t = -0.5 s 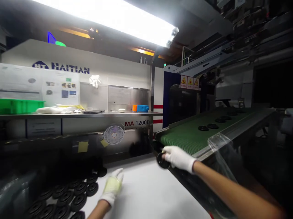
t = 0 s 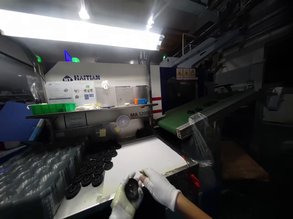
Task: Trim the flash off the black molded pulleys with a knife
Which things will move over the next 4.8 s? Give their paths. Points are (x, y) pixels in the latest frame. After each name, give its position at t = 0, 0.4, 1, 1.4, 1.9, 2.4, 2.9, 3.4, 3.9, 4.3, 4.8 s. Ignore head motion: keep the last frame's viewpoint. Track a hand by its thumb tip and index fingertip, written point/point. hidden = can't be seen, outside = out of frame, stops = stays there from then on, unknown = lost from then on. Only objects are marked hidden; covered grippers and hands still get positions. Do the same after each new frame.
black molded pulley: (132, 189) (121, 173) (125, 164) (125, 162) (123, 162) (121, 164) (121, 164) (119, 165) stops
utility knife: (144, 175) (133, 167) (131, 165) (131, 161) (126, 166) (125, 169) (124, 169) (123, 171) (125, 168) stops
left hand: (131, 174)/(133, 170) (121, 162)/(120, 161) (123, 154)/(123, 155) (123, 154)/(123, 152) (120, 153)/(120, 152) (119, 154)/(119, 155) (119, 155)/(119, 154) stops
right hand: (142, 177)/(143, 179) (135, 167)/(133, 171) (130, 165)/(130, 170) (131, 161)/(131, 165) (127, 165)/(127, 170) (125, 168)/(126, 172) (126, 169)/(125, 173) (124, 171)/(124, 175) (125, 167)/(124, 174) (125, 169)/(125, 173) (126, 170)/(126, 174)

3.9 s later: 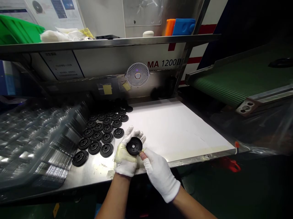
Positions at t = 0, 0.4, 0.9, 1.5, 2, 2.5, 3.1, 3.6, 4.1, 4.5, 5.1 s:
black molded pulley: (134, 146) (132, 147) (133, 146) (133, 145) (129, 146) (129, 147) (132, 148) (130, 148) (129, 154) stops
utility knife: (143, 153) (141, 153) (143, 152) (140, 156) (159, 148) (158, 148) (156, 176) (161, 157) (163, 157) (161, 156) (159, 155)
left hand: (131, 135)/(131, 129) (129, 134)/(129, 133) (130, 135)/(130, 130) (130, 133)/(131, 132) (126, 134)/(127, 132) (124, 135)/(126, 133) (128, 136)/(128, 135) (124, 142)/(124, 135) (125, 141)/(127, 139) (125, 145)/(126, 141) (125, 145)/(127, 143)
right hand: (143, 153)/(141, 159) (142, 154)/(142, 157) (143, 154)/(143, 157) (141, 156)/(141, 161) (157, 154)/(155, 141) (160, 152)/(153, 141) (144, 160)/(145, 145) (142, 147)/(137, 141) (140, 152)/(139, 147) (138, 154)/(138, 152) (137, 153)/(137, 151)

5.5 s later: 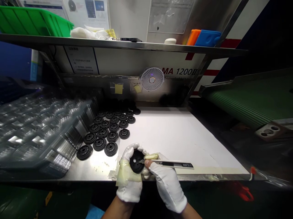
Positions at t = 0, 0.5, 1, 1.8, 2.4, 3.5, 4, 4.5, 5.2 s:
black molded pulley: (137, 161) (137, 161) (137, 160) (134, 161) (134, 161) (140, 158) (139, 163) (140, 166) (141, 169)
left hand: (133, 148)/(136, 147) (133, 147)/(136, 146) (133, 147)/(135, 147) (131, 147)/(133, 146) (131, 147)/(133, 146) (136, 148)/(139, 143) (142, 161)/(137, 154) (142, 162)/(137, 155) (145, 165)/(142, 160)
right hand: (146, 159)/(147, 159) (147, 157)/(148, 158) (146, 159)/(147, 162) (144, 159)/(145, 161) (144, 160)/(145, 163) (151, 154)/(150, 154) (155, 157)/(155, 164) (154, 161)/(158, 169) (157, 166)/(161, 179)

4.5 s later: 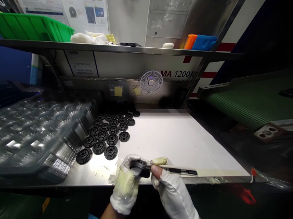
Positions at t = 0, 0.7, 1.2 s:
black molded pulley: (140, 169) (141, 173) (145, 180)
utility knife: (172, 170) (173, 169) (180, 171)
left hand: (142, 166)/(137, 158) (145, 169)/(142, 163) (149, 173)/(148, 170)
right hand: (154, 164)/(158, 172) (157, 169)/(162, 183) (161, 181)/(165, 184)

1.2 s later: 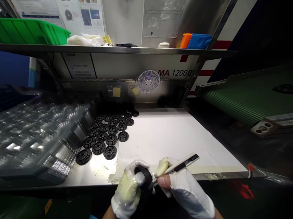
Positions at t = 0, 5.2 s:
black molded pulley: (143, 178) (135, 126)
utility knife: (176, 168) (154, 125)
left hand: (147, 171)/(146, 168) (158, 126)/(159, 127)
right hand: (158, 178)/(161, 182) (193, 118)/(201, 108)

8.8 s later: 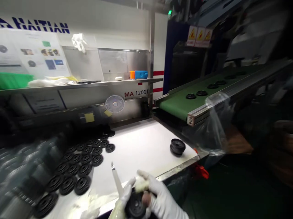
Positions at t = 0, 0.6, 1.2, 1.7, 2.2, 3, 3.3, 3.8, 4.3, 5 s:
utility knife: hidden (136, 169) (120, 192) (115, 207) (117, 201) (117, 194) (114, 201) (118, 199) (118, 201) (114, 208)
black molded pulley: (136, 205) (112, 210) (103, 200) (103, 199) (106, 195) (102, 199) (103, 197) stops
right hand: (138, 194)/(134, 181) (133, 164)/(130, 168) (120, 194)/(121, 203) (117, 204)/(119, 216) (116, 202)/(118, 214) (117, 194)/(119, 205) (114, 203)/(116, 213) (119, 200)/(120, 210) (119, 203)/(120, 212) (116, 208)/outside

